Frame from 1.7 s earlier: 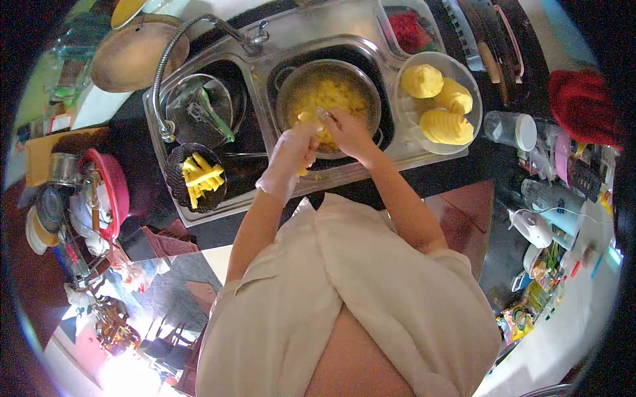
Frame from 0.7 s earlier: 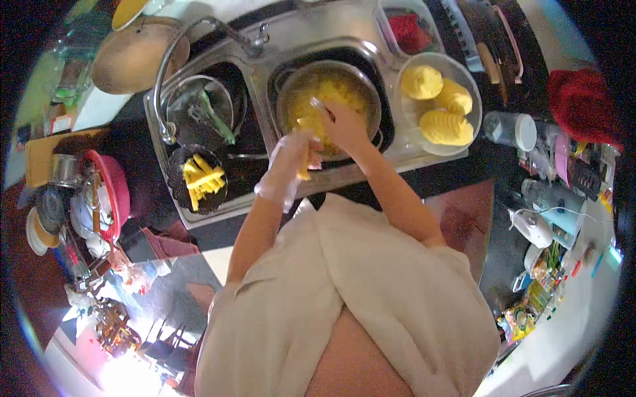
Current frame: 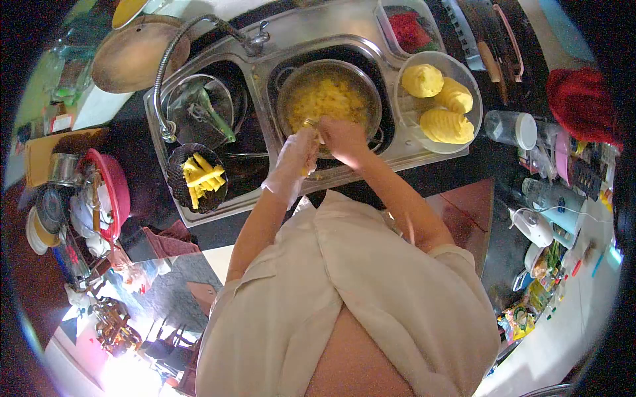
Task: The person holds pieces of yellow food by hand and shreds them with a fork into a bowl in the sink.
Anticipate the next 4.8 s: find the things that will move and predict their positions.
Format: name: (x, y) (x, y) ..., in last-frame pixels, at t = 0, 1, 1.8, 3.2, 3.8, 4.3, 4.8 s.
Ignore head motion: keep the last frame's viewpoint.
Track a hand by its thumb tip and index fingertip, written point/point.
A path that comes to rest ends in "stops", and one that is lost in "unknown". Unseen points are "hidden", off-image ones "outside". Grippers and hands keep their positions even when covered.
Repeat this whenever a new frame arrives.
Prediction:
metal fork: (313, 123) (326, 117) (313, 126) (326, 118) (336, 107) (343, 114) (355, 117)
thin yellow pineapple core: (307, 147) (312, 139) (310, 152) (308, 137) (304, 131) (295, 119) (191, 173)
left hand: (314, 131)/(317, 139) (314, 122)/(319, 128) (315, 130)/(319, 140) (309, 118)/(318, 131) (304, 127)/(312, 131) (288, 130)/(299, 136) (195, 183)/(197, 183)
right hand: (322, 129)/(326, 131) (331, 122)/(325, 117) (320, 136)/(321, 130) (332, 118)/(331, 117) (339, 110)/(342, 110) (344, 112)/(341, 124) (350, 122)/(350, 127)

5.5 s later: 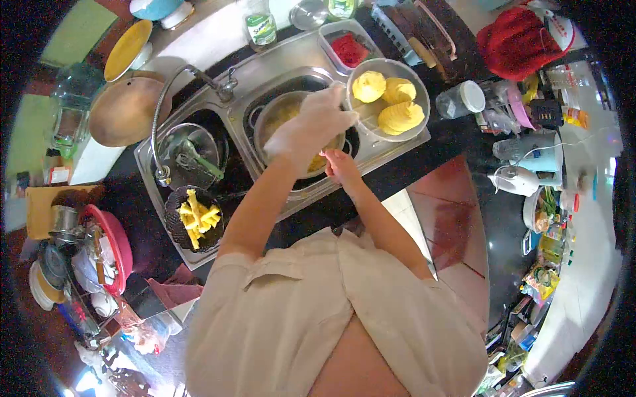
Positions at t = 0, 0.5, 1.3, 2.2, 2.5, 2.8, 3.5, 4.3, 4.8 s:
metal fork: (325, 155) (349, 177) (339, 163) (309, 118) (313, 119) (315, 145) (307, 133) (320, 137) (316, 138)
peeled spiral-cut pineapple: (369, 86) (367, 89) (274, 139) (247, 156) (251, 155) (259, 153) (257, 159) (286, 147) (284, 149)
left hand: (349, 115)/(343, 93) (382, 90)/(383, 86) (269, 140)/(271, 125) (227, 149)/(247, 138) (233, 148)/(251, 141) (242, 145)/(260, 140) (250, 148)/(250, 151) (278, 137)/(284, 138) (277, 134)/(278, 137)
right hand: (328, 148)/(320, 156) (327, 152)/(326, 162) (332, 149)/(331, 155) (306, 118)/(309, 116) (316, 122)/(317, 121) (319, 150)/(319, 147) (311, 136)/(313, 134) (307, 133)/(307, 129) (305, 138)/(303, 132)

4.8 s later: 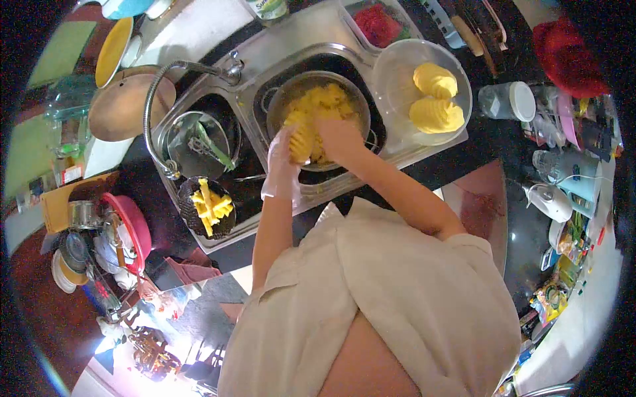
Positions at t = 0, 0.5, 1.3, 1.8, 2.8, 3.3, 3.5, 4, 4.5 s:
metal fork: (336, 129) (350, 118) (338, 131) (350, 130) (350, 126) (340, 141) (346, 147) (321, 127) (319, 107)
peeled spiral-cut pineapple: (300, 138) (301, 137) (302, 137) (301, 135) (302, 133) (302, 130) (303, 122) (291, 141) (291, 146)
left hand: (290, 124)/(291, 127) (294, 126)/(301, 126) (300, 127)/(304, 120) (292, 128)/(300, 126) (291, 119)/(300, 122) (283, 124)/(303, 117) (287, 117)/(304, 109) (273, 130)/(292, 123) (274, 138)/(287, 133)
right hand: (322, 129)/(321, 121) (329, 124)/(330, 123) (326, 127)/(323, 123) (328, 131)/(327, 129) (330, 122)/(328, 119) (328, 126)/(327, 131) (335, 130)/(336, 135) (316, 123)/(321, 128) (295, 121)/(310, 120)

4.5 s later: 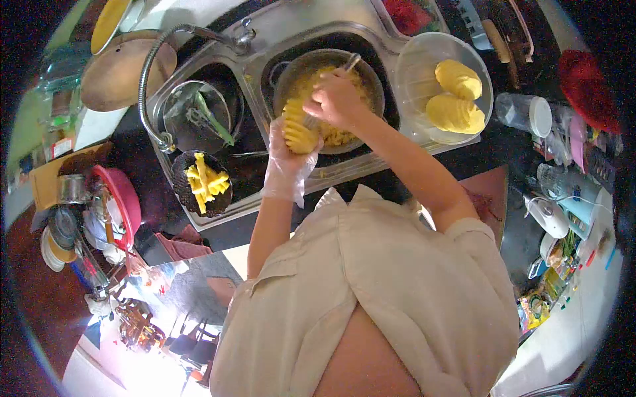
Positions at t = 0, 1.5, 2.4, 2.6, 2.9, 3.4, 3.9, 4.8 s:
metal fork: (335, 87) (346, 73) (347, 82) (342, 94) (352, 84) (352, 94) (335, 85) (340, 85)
left hand: (282, 116)/(296, 111) (296, 118)/(303, 116) (302, 128)/(305, 122) (293, 123)/(303, 119) (281, 124)/(298, 117) (275, 120)/(298, 115) (322, 143)/(298, 123) (296, 130)/(303, 120)
right hand: (307, 99)/(323, 100) (317, 94)/(329, 94) (318, 104)/(329, 103) (311, 109)/(321, 110) (318, 78)/(333, 88) (327, 85)/(343, 91) (304, 97)/(323, 103) (310, 96)/(324, 99)

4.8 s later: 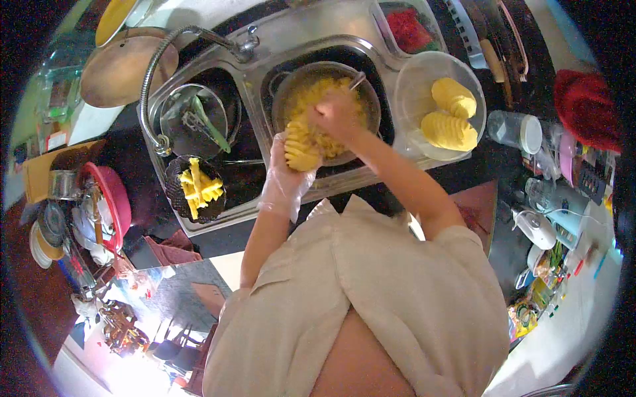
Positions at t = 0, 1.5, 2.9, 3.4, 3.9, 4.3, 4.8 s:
metal fork: (340, 99) (351, 118) (352, 134) (363, 129) (344, 153) (350, 143) (346, 140)
peeled spiral-cut pineapple: (301, 144) (300, 136) (316, 139) (310, 134) stops
left hand: (296, 141)/(302, 132) (283, 124)/(298, 121) (310, 131)/(315, 133) (297, 123)/(312, 128) (292, 110)/(304, 116) (295, 111)/(307, 114) (299, 113)/(309, 112)
right hand: (310, 108)/(323, 112) (322, 109)/(328, 109) (341, 125)/(342, 120) (341, 127)/(340, 121) (333, 138)/(332, 133) (334, 124)/(333, 118) (333, 127)/(331, 120)

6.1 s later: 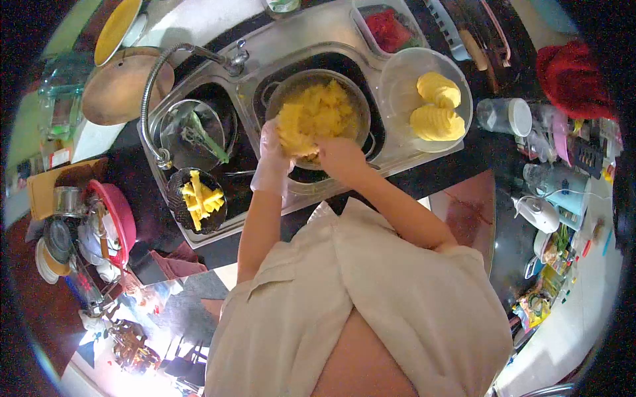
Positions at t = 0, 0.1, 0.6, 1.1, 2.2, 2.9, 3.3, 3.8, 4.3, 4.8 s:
metal fork: (338, 155) (339, 132) (336, 159) (338, 138) (325, 102) (338, 97) (337, 98) (337, 103) (322, 104) (325, 108)
peeled spiral-cut pineapple: (295, 131) (289, 133) (301, 135) (293, 137) (296, 148) (299, 149) (298, 148) (295, 148) (292, 145) (297, 149)
left hand: (281, 116)/(293, 114) (277, 122)/(291, 121) (314, 143)/(309, 123) (277, 133)/(287, 126) (312, 157)/(298, 145) (310, 161)/(297, 142) (287, 137)/(294, 132) (275, 133)/(292, 127) (304, 145)/(292, 129) (305, 151)/(292, 131)
right hand: (323, 152)/(323, 148) (329, 128)/(328, 127) (326, 141)/(324, 147) (340, 130)/(334, 142) (300, 115)/(318, 118) (305, 112)/(319, 112) (308, 105)/(322, 107) (307, 116)/(323, 119) (298, 112)/(313, 116) (295, 126)/(308, 125)

